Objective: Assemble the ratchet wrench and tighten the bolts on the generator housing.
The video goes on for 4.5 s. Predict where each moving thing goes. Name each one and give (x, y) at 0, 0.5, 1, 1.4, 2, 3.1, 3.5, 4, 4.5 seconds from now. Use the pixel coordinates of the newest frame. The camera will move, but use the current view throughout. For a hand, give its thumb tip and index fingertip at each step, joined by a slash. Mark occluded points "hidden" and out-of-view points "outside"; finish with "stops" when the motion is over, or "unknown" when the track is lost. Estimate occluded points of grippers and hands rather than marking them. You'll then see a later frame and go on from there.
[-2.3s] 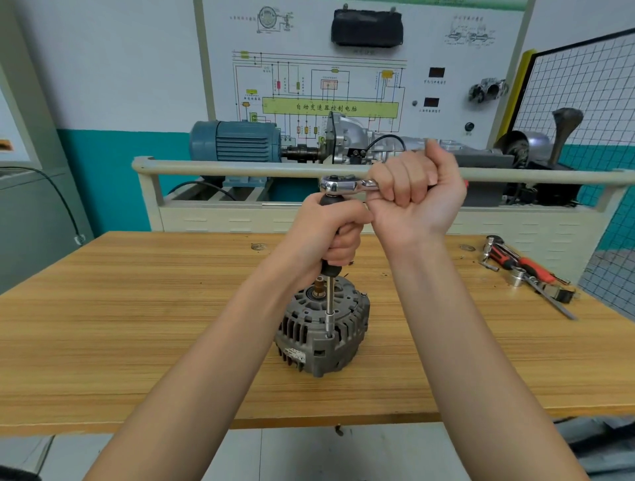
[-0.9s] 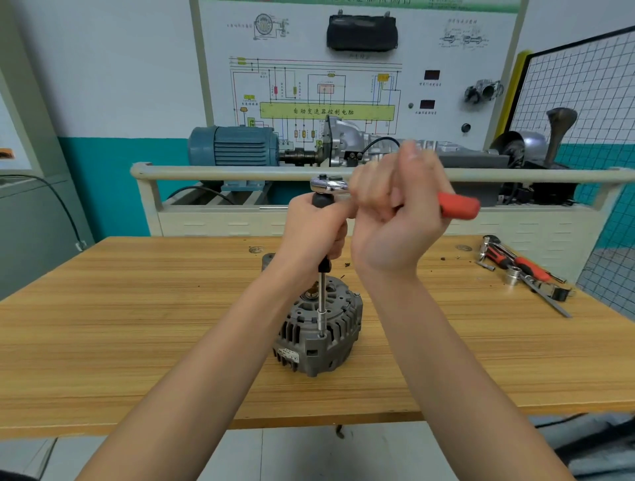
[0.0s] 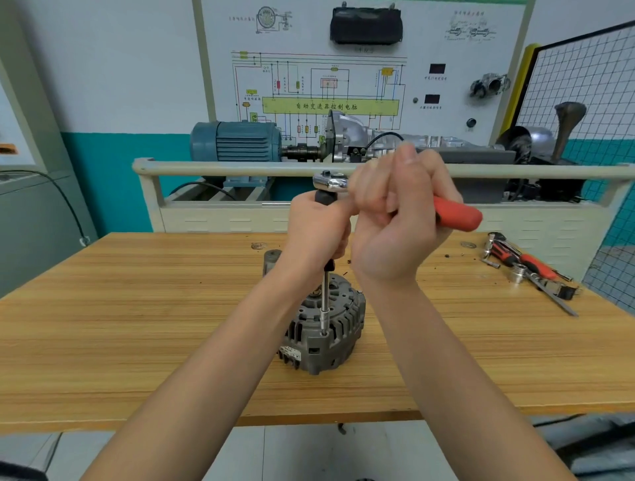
red-handled ratchet wrench: (390, 197) (381, 180) (377, 200) (379, 182) (380, 208) (400, 196) (374, 179) (391, 202) (377, 180)
left hand: (356, 209)/(337, 216) (370, 221)/(332, 225) (347, 208)/(332, 216) (370, 221)/(334, 229) (353, 201)/(337, 209) (357, 212)/(339, 218) (365, 212)/(335, 218) (350, 203)/(337, 215) (368, 212)/(334, 221)
right hand: (386, 148)/(390, 200) (404, 144)/(418, 181) (370, 155)/(375, 205) (405, 141)/(417, 183) (372, 165)/(370, 212) (401, 152)/(413, 205) (400, 144)/(412, 181) (386, 161)/(391, 210) (398, 143)/(412, 180)

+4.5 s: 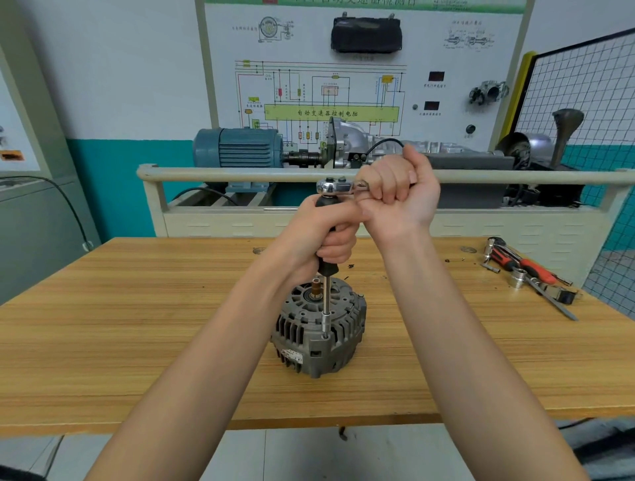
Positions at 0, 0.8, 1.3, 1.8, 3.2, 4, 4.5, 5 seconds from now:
red-handled ratchet wrench: (377, 186) (379, 188) (394, 195) (389, 188) (388, 189) (375, 186) (380, 212) (381, 185)
left hand: (368, 218)/(335, 226) (367, 220)/(343, 227) (354, 214)/(334, 215) (368, 221)/(347, 228) (352, 219)/(328, 223) (363, 222)/(329, 233) (348, 217)/(331, 224) (362, 223)/(329, 229)
right hand: (397, 151)/(411, 186) (408, 149)/(420, 189) (396, 148)/(404, 200) (417, 147)/(427, 188) (407, 144)/(418, 193) (402, 146)/(412, 186) (378, 174)/(391, 222) (405, 149)/(416, 187)

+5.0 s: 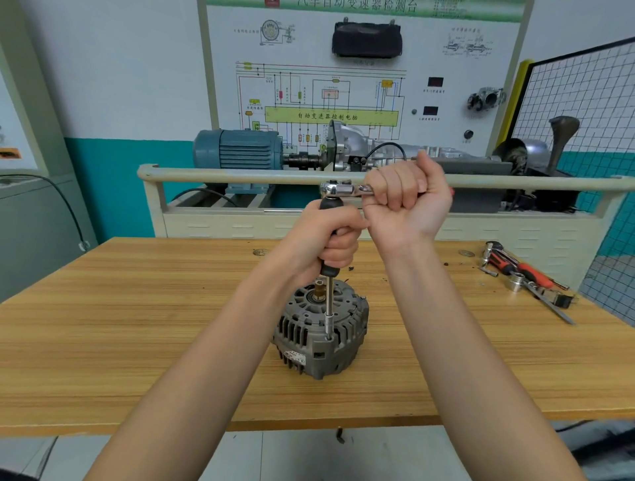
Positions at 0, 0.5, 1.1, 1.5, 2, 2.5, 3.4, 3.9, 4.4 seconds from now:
red-handled ratchet wrench: (387, 189) (397, 209) (398, 196) (397, 196) (393, 195) (394, 194) (395, 212) (390, 190) (390, 208)
left hand: (368, 226)/(337, 232) (358, 223)/(340, 227) (357, 221)/(336, 226) (360, 224)/(342, 231) (354, 220)/(331, 234) (361, 226)/(343, 232) (353, 215)/(342, 221) (361, 228)/(337, 222) (352, 217)/(338, 226)
right hand: (411, 155)/(422, 192) (399, 167)/(412, 216) (409, 152)/(422, 203) (404, 149)/(421, 203) (409, 151)/(422, 201) (408, 147)/(423, 201) (386, 170)/(399, 221) (413, 153)/(424, 193) (385, 167)/(402, 219)

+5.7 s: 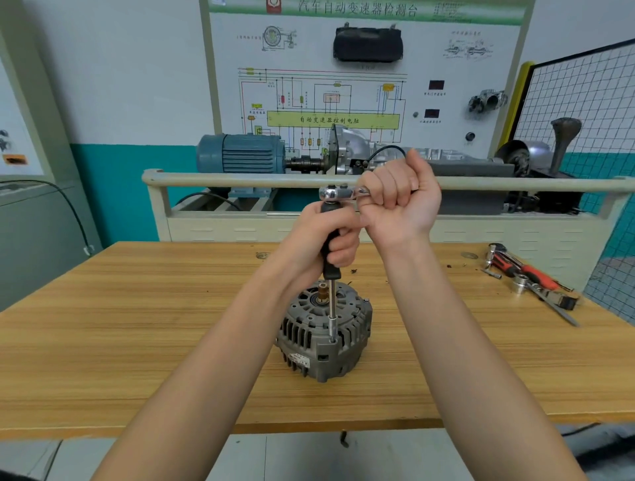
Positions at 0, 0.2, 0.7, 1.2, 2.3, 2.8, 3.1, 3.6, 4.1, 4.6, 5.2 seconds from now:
red-handled ratchet wrench: (379, 192) (394, 196) (402, 198) (402, 198) (387, 214) (383, 193) (396, 196) (401, 197) (404, 199) (406, 195) (400, 207)
left hand: (368, 224)/(341, 232) (356, 222)/(335, 228) (356, 225)/(341, 227) (361, 223)/(338, 229) (354, 214)/(350, 224) (376, 222)/(353, 231) (361, 220)/(337, 222) (359, 224)/(342, 224) (363, 218)/(346, 219) (365, 224)/(350, 226) (364, 216)/(351, 232)
right hand: (404, 154)/(413, 191) (406, 152)/(416, 198) (410, 152)/(427, 206) (413, 154)/(424, 202) (375, 174)/(382, 215) (407, 158)/(418, 195) (413, 154)/(424, 201) (412, 152)/(428, 204) (422, 158)/(432, 205) (415, 149)/(429, 201) (394, 165)/(402, 209)

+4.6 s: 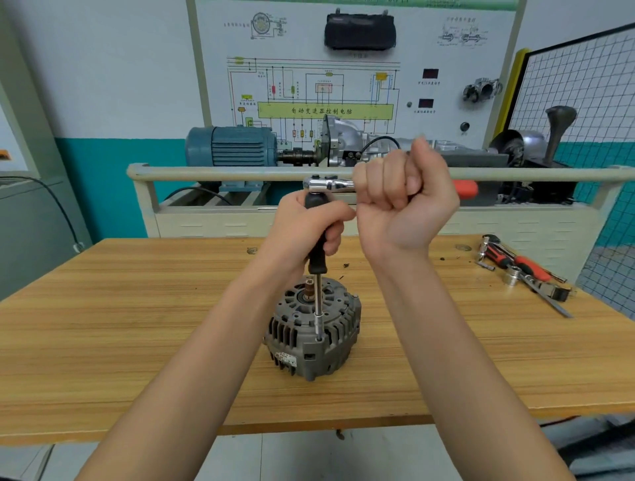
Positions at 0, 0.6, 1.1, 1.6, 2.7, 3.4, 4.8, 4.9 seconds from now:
red-handled ratchet wrench: (389, 186) (380, 199) (373, 185) (377, 190) (385, 194) (376, 186) (371, 192) (358, 208)
left hand: (350, 218)/(333, 220) (349, 209)/(334, 227) (355, 224)/(332, 232) (338, 214)/(317, 215) (346, 222)/(325, 228) (363, 223)/(339, 229) (337, 212)/(318, 216) (337, 204)/(321, 217)
right hand: (397, 137)/(412, 193) (373, 155)/(382, 202) (401, 143)/(409, 188) (389, 142)/(402, 197) (399, 145)/(406, 202) (402, 145)/(412, 186) (374, 139)/(382, 195) (349, 165)/(358, 216)

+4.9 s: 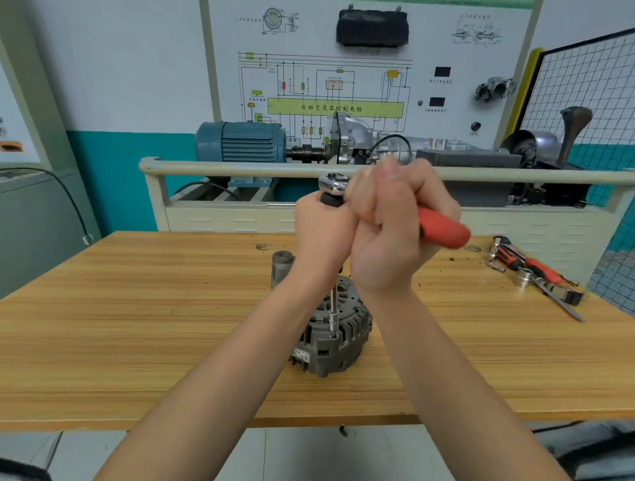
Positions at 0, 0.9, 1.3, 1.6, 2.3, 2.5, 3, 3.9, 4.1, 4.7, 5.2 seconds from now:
red-handled ratchet wrench: (387, 205) (391, 209) (409, 186) (397, 183) (409, 197) (400, 182) (394, 213) (387, 213) (408, 191) (414, 196) (403, 185)
left hand: (355, 201)/(341, 213) (374, 194)/(350, 215) (367, 218)/(351, 218) (383, 216)/(350, 219) (373, 214)/(352, 220) (375, 215)/(348, 220) (362, 190)/(361, 218) (356, 199)/(352, 218) (368, 218)/(350, 221) (366, 211)/(347, 216) (378, 221)/(351, 229)
right hand: (379, 162)/(388, 212) (384, 161)/(390, 215) (425, 138)/(440, 192) (419, 150)/(432, 189) (408, 151)/(428, 207) (426, 140)/(437, 187) (377, 174)/(383, 225) (373, 174)/(380, 226) (411, 142)/(432, 200) (424, 148)/(438, 205) (433, 143)/(443, 190)

